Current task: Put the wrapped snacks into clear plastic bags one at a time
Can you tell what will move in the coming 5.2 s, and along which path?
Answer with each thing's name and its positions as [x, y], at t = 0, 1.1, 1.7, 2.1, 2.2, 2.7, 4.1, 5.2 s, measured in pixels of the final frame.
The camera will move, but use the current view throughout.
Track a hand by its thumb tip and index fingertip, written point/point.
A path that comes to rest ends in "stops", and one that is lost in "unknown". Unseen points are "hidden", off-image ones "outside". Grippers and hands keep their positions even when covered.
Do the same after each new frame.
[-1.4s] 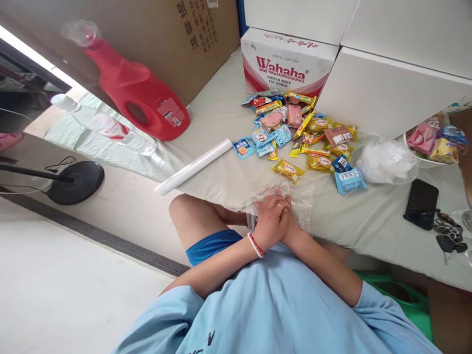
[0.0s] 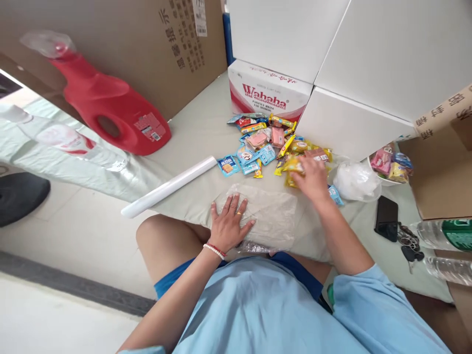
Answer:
clear plastic film sheet: [265, 216] [254, 212] [254, 216] stops
yellow wrapped cake: [294, 166] [298, 178] stops
pink snack packet: [277, 137] [277, 137] [277, 137] [276, 133] [284, 129] [267, 262] [249, 195] [246, 209]
left hand: [253, 220]/[250, 199] [249, 208]/[246, 189] [242, 207]/[241, 188] [243, 208]/[241, 188] [244, 208]/[241, 189] [243, 208]/[242, 188] [227, 198]/[229, 181] [230, 197]/[228, 183]
right hand: [292, 173]/[296, 159] [269, 213]/[267, 200] [282, 177]/[280, 178] [272, 142]/[277, 133] [285, 133]/[286, 130] [274, 247]/[268, 251] [252, 206]/[253, 195] [264, 146]/[259, 138]

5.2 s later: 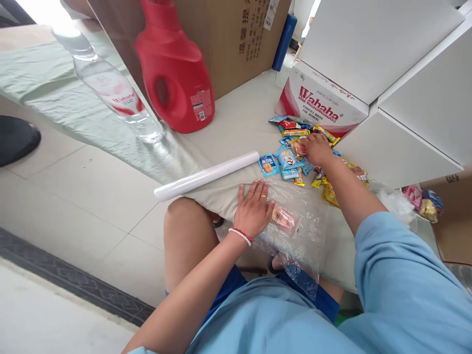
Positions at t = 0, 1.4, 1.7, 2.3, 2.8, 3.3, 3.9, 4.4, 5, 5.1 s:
clear plastic film sheet: [294, 234] [294, 234] [294, 234] [294, 234] [294, 234] [294, 234] [280, 230] [282, 212] [292, 216] [292, 216]
pink snack packet: [300, 147] [282, 208] [286, 210] [289, 215] stops
white bowl of snacks: [423, 203] [423, 203] [423, 203] [425, 203] [429, 181] [433, 182] [439, 183] stops
left hand: [273, 200]/[269, 184] [271, 198]/[269, 185] [271, 198]/[269, 184] [271, 197]/[267, 186] [269, 198]/[269, 183] [268, 197]/[266, 185] [229, 240]/[253, 227] [251, 192]/[246, 199] [291, 209]/[291, 199] [289, 210]/[289, 205]
right hand: [307, 153]/[301, 144] [279, 217]/[282, 200] [288, 223]/[289, 203] [437, 208]/[437, 218] [418, 179]/[417, 181] unknown

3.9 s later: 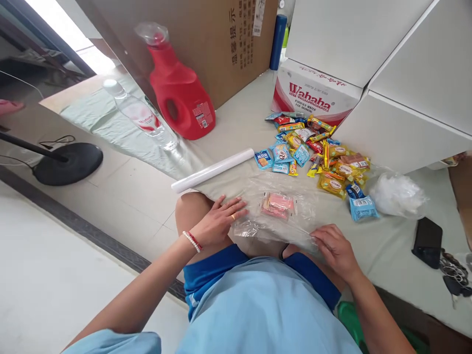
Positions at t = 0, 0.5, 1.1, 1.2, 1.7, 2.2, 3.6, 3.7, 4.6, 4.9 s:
clear plastic film sheet: [274, 216] [278, 201] [288, 204] [289, 205] [293, 208] [293, 213] [272, 208] [271, 208] [280, 206] [284, 206]
pink snack packet: [278, 206] [278, 206] [278, 206] [278, 206] [284, 211] [289, 212] [282, 214] [282, 213] stops
pink snack packet: [279, 204] [279, 204] [279, 204] [279, 204] [285, 209] [290, 211] [282, 212] stops
left hand: [229, 224]/[249, 213] [247, 184]/[243, 190] [280, 196]/[282, 188] [280, 198]/[282, 194] [288, 206]/[284, 202] [290, 215]/[284, 217] [259, 207]/[251, 209] [255, 203]/[248, 204] [274, 211]/[278, 207] [274, 210]/[276, 209]
right hand: [316, 240]/[308, 237] [315, 203]/[316, 206] [314, 205]/[314, 207] [314, 207]/[313, 210] [314, 212]/[312, 214] [316, 211]/[311, 211] [292, 210]/[293, 215] [291, 207]/[292, 212] [295, 202]/[294, 206] [291, 181]/[290, 177]

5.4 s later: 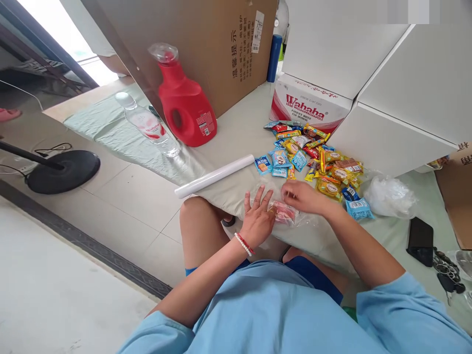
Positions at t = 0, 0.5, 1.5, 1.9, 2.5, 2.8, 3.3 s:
clear plastic film sheet: [284, 210] [266, 209] [274, 212] [296, 218] [301, 216] [299, 217] [279, 215]
pink snack packet: [284, 213] [274, 212] [273, 211] [280, 212] [289, 213] [288, 213] [276, 212]
pink snack packet: [284, 211] [274, 210] [273, 209] [280, 210] [289, 212] [289, 212] [276, 211]
left hand: [274, 213]/[276, 212] [249, 202]/[249, 192] [257, 210]/[254, 207] [283, 211]/[285, 219] [279, 230]/[286, 211] [278, 230]/[287, 213] [273, 223]/[280, 212]
right hand: [282, 198]/[281, 200] [280, 224]/[266, 215] [278, 222]/[265, 213] [279, 225]/[269, 218] [311, 217]/[313, 210] [309, 217]/[309, 218] [282, 206]/[280, 208]

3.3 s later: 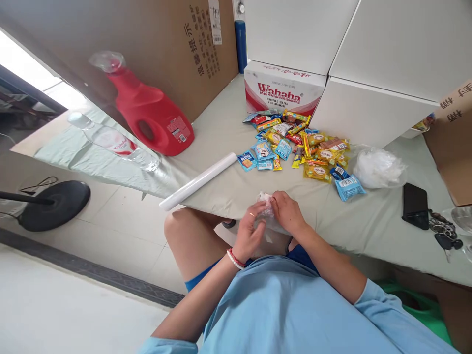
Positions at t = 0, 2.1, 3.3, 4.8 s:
clear plastic film sheet: [266, 208] hidden [412, 139] [412, 139]
clear plastic film sheet: hidden hidden [290, 213] [304, 216]
left hand: [264, 218]/[269, 206] [264, 201]/[266, 195] [291, 208]/[288, 215] [286, 204]/[283, 212]
right hand: [272, 198]/[271, 202] [436, 126]/[433, 128] [300, 210]/[298, 211] [323, 218]/[322, 217]

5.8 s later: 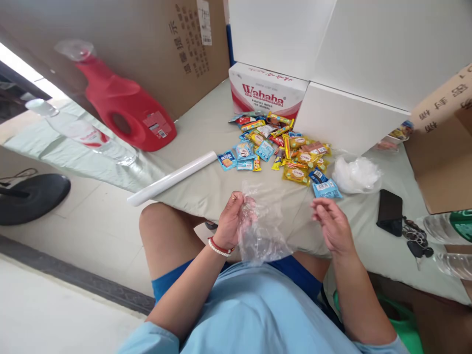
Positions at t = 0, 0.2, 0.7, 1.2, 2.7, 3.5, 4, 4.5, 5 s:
yellow wrapped cake: [296, 173] [296, 173] [296, 173] [296, 173] [296, 173] [296, 173] [293, 173] [277, 200] [267, 203]
clear plastic film sheet: [262, 228] [259, 239] [270, 253] [279, 211] [265, 214] [270, 218] stops
left hand: [245, 195]/[241, 202] [255, 199]/[252, 206] [288, 226]/[284, 214] [242, 193]/[238, 196] [241, 218]/[245, 201] [252, 211]/[255, 193] stops
right hand: [317, 207]/[313, 202] [297, 205]/[289, 199] [289, 209]/[287, 210] [314, 195]/[312, 196] [294, 232]/[289, 219] [311, 224]/[302, 219] [295, 182]/[293, 169] [278, 190]/[271, 190] [272, 212]/[266, 201]

